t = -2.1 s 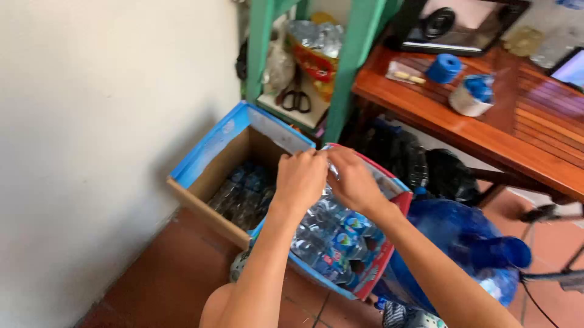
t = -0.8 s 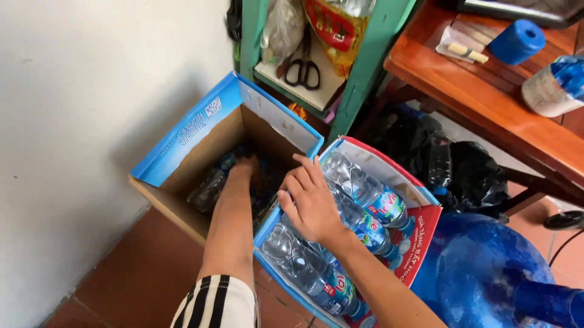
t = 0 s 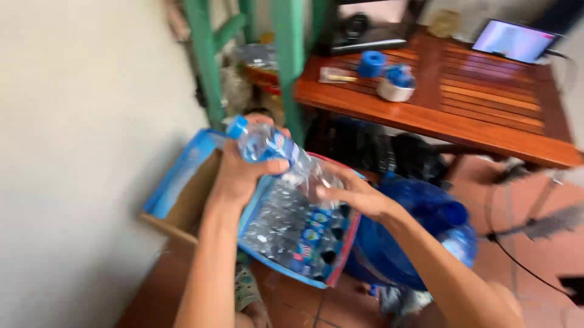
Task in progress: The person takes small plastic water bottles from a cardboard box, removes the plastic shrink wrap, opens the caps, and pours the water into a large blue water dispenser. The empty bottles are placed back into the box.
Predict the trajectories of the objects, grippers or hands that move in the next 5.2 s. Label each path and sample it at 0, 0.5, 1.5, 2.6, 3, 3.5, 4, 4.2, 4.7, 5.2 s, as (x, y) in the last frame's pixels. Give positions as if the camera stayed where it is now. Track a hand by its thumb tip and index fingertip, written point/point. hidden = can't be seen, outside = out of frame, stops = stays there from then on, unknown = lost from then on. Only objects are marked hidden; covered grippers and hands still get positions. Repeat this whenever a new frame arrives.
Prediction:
small clear plastic water bottle: (287, 164) (356, 173) (368, 189) (323, 210) (306, 221) (323, 232) stops
blue printed plastic bottle label: (278, 151) (350, 156) (365, 167) (295, 154) (281, 165) (311, 178) (348, 197) (351, 191) (353, 190) (358, 176)
small blue bottle cap: (237, 127) (343, 120) (364, 135) (315, 162) hidden hidden hidden hidden hidden hidden
left hand: (292, 168)/(272, 124) (361, 171)/(333, 138) (366, 171)/(354, 178) (278, 133)/(276, 142) (256, 125)/(250, 133) (305, 150)/(298, 137) (350, 181)/(348, 150) (352, 169)/(348, 155) (349, 159)/(352, 161) (354, 163)/(354, 160)
right hand: (305, 191)/(308, 164) (343, 206)/(353, 196) (345, 206)/(370, 187) (315, 234)/(305, 209) (301, 240)/(311, 222) (331, 184)/(331, 181) (348, 174)/(349, 169) (362, 159)/(363, 156) (360, 164)/(363, 160) (365, 161)/(365, 154)

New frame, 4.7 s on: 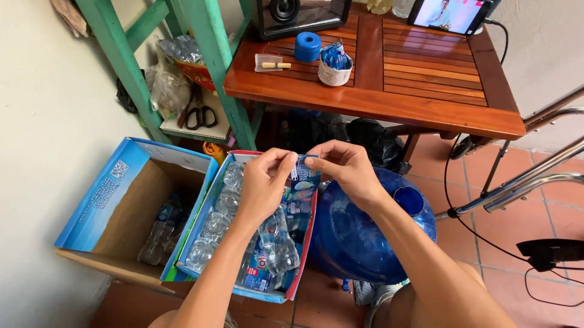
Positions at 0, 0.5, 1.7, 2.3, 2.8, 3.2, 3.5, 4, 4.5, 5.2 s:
blue printed plastic bottle label: (301, 190) (303, 174) (304, 180) (305, 190) (309, 198) (304, 184) (309, 194) (305, 192) (308, 192) (303, 189)
left hand: (292, 156)/(297, 157) (297, 160)/(297, 156) (304, 163)/(301, 161) (297, 159)/(295, 154) (298, 161)/(296, 155) (294, 158)/(293, 155) stops

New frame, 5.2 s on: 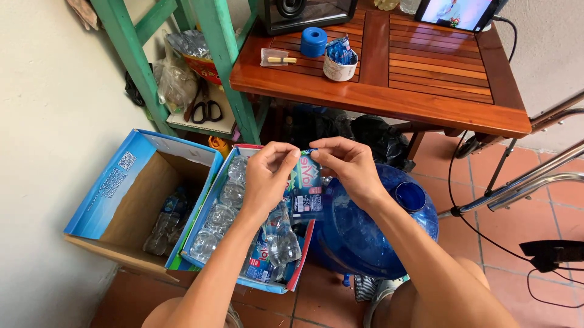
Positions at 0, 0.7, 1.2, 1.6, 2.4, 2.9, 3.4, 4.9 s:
blue printed plastic bottle label: (307, 183) (305, 180) (304, 179) (302, 177) (296, 172) (302, 177) (306, 171) (338, 170)
left hand: (298, 153)/(298, 149) (297, 152)/(297, 146) (299, 155)/(297, 146) (301, 153)/(293, 141) (293, 151)/(281, 141) (297, 149)/(288, 144) (299, 156)/(292, 147) (328, 157)/(326, 153)
right hand: (310, 155)/(311, 144) (310, 156)/(312, 145) (313, 150)/(314, 145) (315, 151)/(316, 144) (312, 152)/(309, 147) (308, 158)/(310, 148) (309, 151)/(308, 148) (342, 163)/(346, 149)

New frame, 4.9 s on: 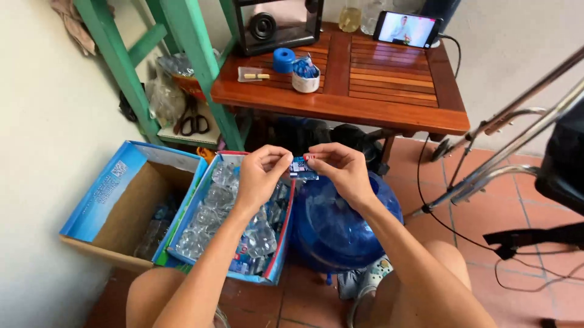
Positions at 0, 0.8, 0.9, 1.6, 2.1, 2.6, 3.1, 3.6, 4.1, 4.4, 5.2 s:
small clear plastic water bottle: (258, 230) (258, 230) (258, 230) (258, 230) (258, 230) (258, 230) (258, 230) (253, 188) (353, 128) (409, 129) (425, 148)
blue printed plastic bottle label: (302, 168) (286, 158) (287, 156) (324, 86) (303, 69) (287, 74) hidden hidden hidden hidden hidden
small blue bottle cap: hidden hidden hidden hidden hidden hidden (235, 171) (239, 152) (345, 98) (426, 96) (425, 111)
white cup of rolled blue labels: (306, 78) (306, 78) (306, 78) (306, 78) (302, 81) (288, 87) stops
left hand: (293, 156)/(291, 153) (279, 155)/(283, 156) (278, 156)/(281, 154) (282, 139)/(281, 124) (275, 136)/(280, 133) (264, 139)/(265, 133) (232, 143)/(231, 137) (231, 127)/(240, 118) (364, 102)/(370, 80) (443, 107)/(446, 86) (458, 112)/(423, 107)
right hand: (304, 161)/(308, 149) (292, 156)/(292, 150) (291, 158)/(291, 150) (328, 82)/(333, 77) (308, 76)/(306, 66) (288, 93)/(287, 75) (230, 193)/(254, 170) (241, 205)/(243, 163) (323, 155)/(338, 121) (369, 155)/(386, 130) (385, 162)/(404, 141)

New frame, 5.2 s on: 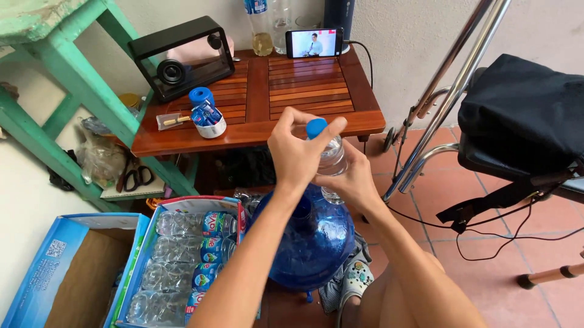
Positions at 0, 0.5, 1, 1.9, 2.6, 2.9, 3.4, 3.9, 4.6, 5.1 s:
small clear plastic water bottle: (328, 162) (328, 169) (328, 169) (334, 185) (336, 187) (335, 188) (339, 190) (351, 178) (354, 170) (356, 169)
small blue bottle cap: (317, 128) (317, 138) (280, 149) (198, 207) (205, 209) (204, 209) stops
left hand: (343, 123)/(316, 124) (333, 141)/(311, 133) (298, 152)/(279, 144) (204, 206)/(202, 197) (213, 206)/(210, 198) (213, 208)/(209, 200) stops
right hand: (306, 180)/(319, 155) (316, 188)/(322, 161) (313, 189)/(323, 161) (332, 207)/(329, 171) (335, 205)/(330, 172) (337, 207)/(329, 173) (343, 208)/(337, 180) (346, 197)/(335, 165) (348, 182)/(339, 160) (360, 185)/(336, 160)

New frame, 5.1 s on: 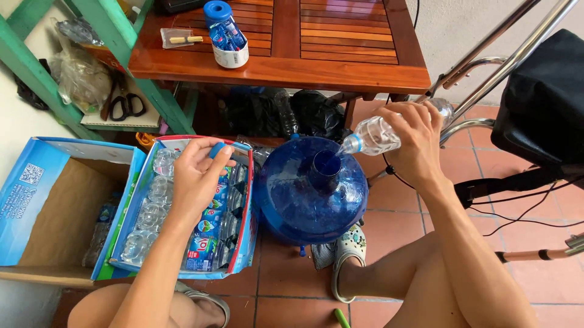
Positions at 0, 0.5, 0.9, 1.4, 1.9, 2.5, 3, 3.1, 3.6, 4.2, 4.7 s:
small clear plastic water bottle: (398, 128) (398, 126) (398, 109) (357, 118) (347, 110) (348, 108) (351, 115) (352, 112) (353, 111) (392, 131) (288, 174)
small blue bottle cap: (217, 149) (204, 146) (205, 146) (210, 143) (204, 148) hidden hidden hidden hidden hidden (231, 144)
left hand: (230, 149)/(222, 141) (217, 144)/(211, 136) (217, 144)/(211, 136) (223, 142)/(216, 135) (217, 145)/(212, 141) (198, 148)/(196, 144) (211, 143)/(210, 140) (209, 143)/(208, 140) (200, 146)/(202, 144) (199, 145)/(204, 142) (235, 150)/(236, 134)
right hand: (392, 147)/(376, 114) (392, 142)/(367, 120) (382, 119)/(352, 115) (367, 140)/(325, 137) (366, 143)/(324, 133) (363, 140)/(325, 132) (364, 145)/(328, 136) (365, 146)/(325, 137) (364, 146)/(327, 136) (366, 144)/(357, 134) (278, 203)/(283, 162)

